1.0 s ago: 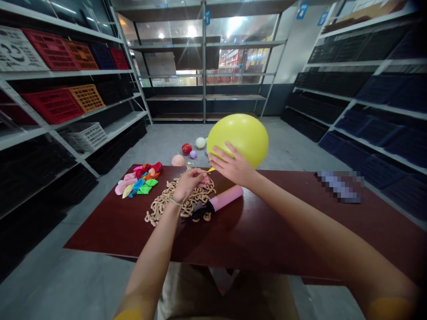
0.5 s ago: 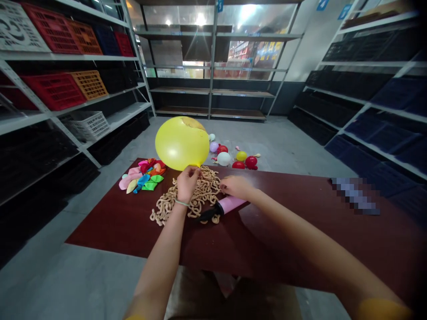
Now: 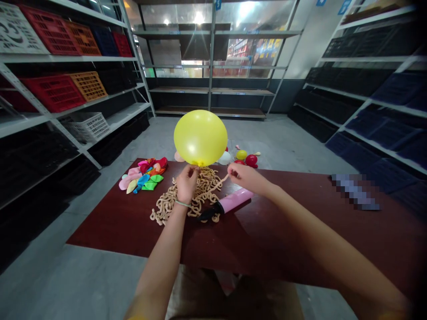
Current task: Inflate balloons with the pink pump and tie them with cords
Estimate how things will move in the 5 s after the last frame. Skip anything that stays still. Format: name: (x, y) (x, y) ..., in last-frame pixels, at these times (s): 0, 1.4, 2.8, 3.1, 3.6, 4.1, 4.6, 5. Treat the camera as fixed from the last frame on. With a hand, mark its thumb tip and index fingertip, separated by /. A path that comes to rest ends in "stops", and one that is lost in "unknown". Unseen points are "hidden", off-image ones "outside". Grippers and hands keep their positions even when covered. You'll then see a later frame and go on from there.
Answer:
yellow balloon: (201, 138) (240, 155) (212, 147) (226, 154) (221, 151) (229, 157) (245, 161) (252, 167)
beige cord: (221, 181) (214, 168) (215, 170) (212, 169) (222, 169) (221, 171) (216, 167) (214, 171)
left hand: (198, 168)/(199, 170) (213, 176)/(214, 176) (207, 172)/(208, 176) (203, 169)/(203, 172) (215, 178)/(219, 171) (221, 179)/(222, 181) (226, 182)/(225, 190) (219, 176)/(222, 186)
right hand: (231, 176)/(230, 176) (220, 161)/(218, 161) (223, 169)/(219, 171) (222, 170)/(222, 170) (230, 162)/(229, 162) (226, 164)/(225, 165) (213, 168)/(214, 166) (210, 163)/(206, 162)

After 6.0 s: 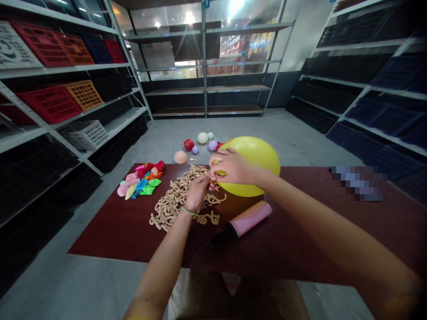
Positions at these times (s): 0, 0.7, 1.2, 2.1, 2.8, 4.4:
yellow balloon: (248, 165) (249, 165) (247, 166) (246, 166) (248, 161) (243, 154)
beige cord: (213, 180) (214, 178) (201, 175) (203, 176) (207, 176) hidden
left hand: (213, 174)/(213, 183) (219, 180)/(216, 180) (207, 176)/(206, 178) (212, 178)/(211, 178) (215, 178)/(214, 181) (248, 195)/(247, 200)
right hand: (216, 177)/(217, 180) (219, 176)/(220, 179) (211, 175)/(216, 178) (215, 175)/(218, 176) (224, 174)/(221, 173) (261, 168)/(279, 147)

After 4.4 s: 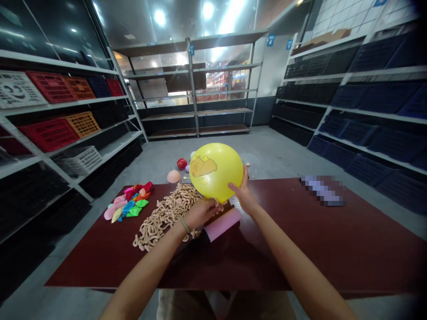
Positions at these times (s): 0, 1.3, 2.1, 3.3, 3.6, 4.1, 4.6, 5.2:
yellow balloon: (216, 172) (189, 174) stops
pink hand pump: (217, 228) (217, 228) (217, 228) (217, 228) (217, 228) (217, 228) (212, 229) (213, 202)
green balloon: (141, 204) (141, 204) (139, 204) (202, 193) (202, 197) (198, 196) (184, 195) (170, 190)
left hand: (222, 208)/(221, 213) (175, 186)/(177, 187) (128, 207)/(131, 207) (202, 200)/(206, 206) (201, 202)/(207, 209) (201, 205)/(205, 204) (189, 194)/(191, 194) (175, 190)/(176, 185)
right hand: (229, 183)/(245, 164) (206, 186)/(206, 185) (143, 205)/(141, 203) (207, 185)/(204, 184) (208, 192)/(208, 191) (201, 188)/(200, 188) (210, 222)/(203, 214) (217, 209)/(213, 194)

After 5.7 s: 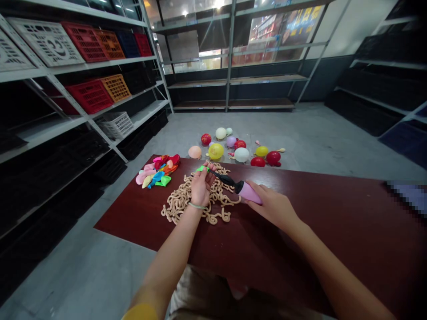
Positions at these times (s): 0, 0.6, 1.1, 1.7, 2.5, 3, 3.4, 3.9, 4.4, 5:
pink hand pump: (248, 191) (240, 192) (233, 193) (235, 190) (232, 194) (230, 194) (235, 193) (229, 197) (231, 193) (235, 190)
green balloon: (202, 168) (202, 168) (170, 145) (196, 146) (167, 139) (188, 151) (187, 140) (154, 138) (182, 127) (186, 142)
left hand: (206, 167)/(208, 163) (207, 166)/(211, 165) (181, 148)/(187, 155) (206, 150)/(212, 159) (181, 150)/(186, 155) (200, 158)/(205, 165) (202, 152)/(207, 160) (176, 147)/(181, 152) (193, 139)/(198, 149) (206, 159)/(212, 167)
right hand: (249, 199)/(247, 181) (245, 203)/(241, 186) (241, 203)/(238, 186) (242, 201)/(241, 184) (239, 206)/(237, 189) (237, 207)/(237, 190) (240, 204)/(240, 189) (237, 208)/(236, 192) (235, 205)/(235, 189) (241, 202)/(243, 185)

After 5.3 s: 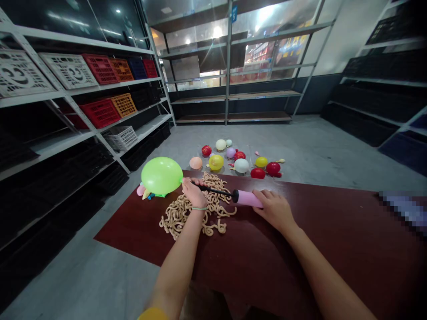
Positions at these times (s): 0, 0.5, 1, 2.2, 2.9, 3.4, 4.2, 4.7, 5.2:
pink hand pump: (245, 198) (248, 195) (240, 195) (252, 193) (251, 193) (257, 192) (244, 193) (252, 193) (242, 194)
green balloon: (161, 176) (182, 171) (184, 174) (167, 177) (166, 177) (167, 167) (167, 170) (167, 171) (182, 160)
left hand: (186, 178)/(192, 182) (199, 179)/(207, 182) (205, 181)/(214, 184) (194, 180)/(203, 184) (194, 179)/(200, 183) (196, 175)/(203, 180) unknown
right hand: (257, 205)/(254, 193) (261, 201)/(258, 190) (253, 200)/(250, 187) (270, 197)/(266, 188) (268, 199)/(263, 187) (273, 199)/(266, 186) (263, 201)/(256, 188) (267, 200)/(260, 187) (258, 202)/(252, 189)

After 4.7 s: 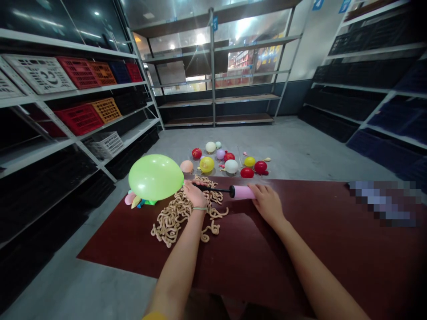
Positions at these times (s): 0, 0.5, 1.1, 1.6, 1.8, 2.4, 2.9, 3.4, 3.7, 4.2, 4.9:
pink hand pump: (241, 192) (232, 194) (230, 195) (242, 187) (235, 196) (218, 208) (223, 204) stops
green balloon: (156, 177) (171, 165) (161, 169) (137, 173) (138, 148) (193, 149) (221, 158) (226, 164) (235, 158) (236, 150) (199, 160)
left hand: (187, 179)/(194, 183) (194, 180)/(202, 184) (194, 181)/(202, 184) (174, 175)/(179, 178) (172, 168)/(177, 173) (203, 178)/(204, 186) (214, 188)/(213, 195) (217, 190)/(215, 198) (216, 187)/(215, 195) (209, 181)/(211, 188) (189, 179)/(190, 180)
right hand: (255, 198)/(248, 185) (247, 200)/(240, 188) (240, 203)/(235, 187) (253, 196)/(247, 183) (249, 200)/(240, 187) (233, 215)/(222, 198) (237, 193)/(226, 181) (219, 185)/(206, 178) (224, 180)/(213, 176) (225, 175)/(208, 172) (209, 185)/(205, 184)

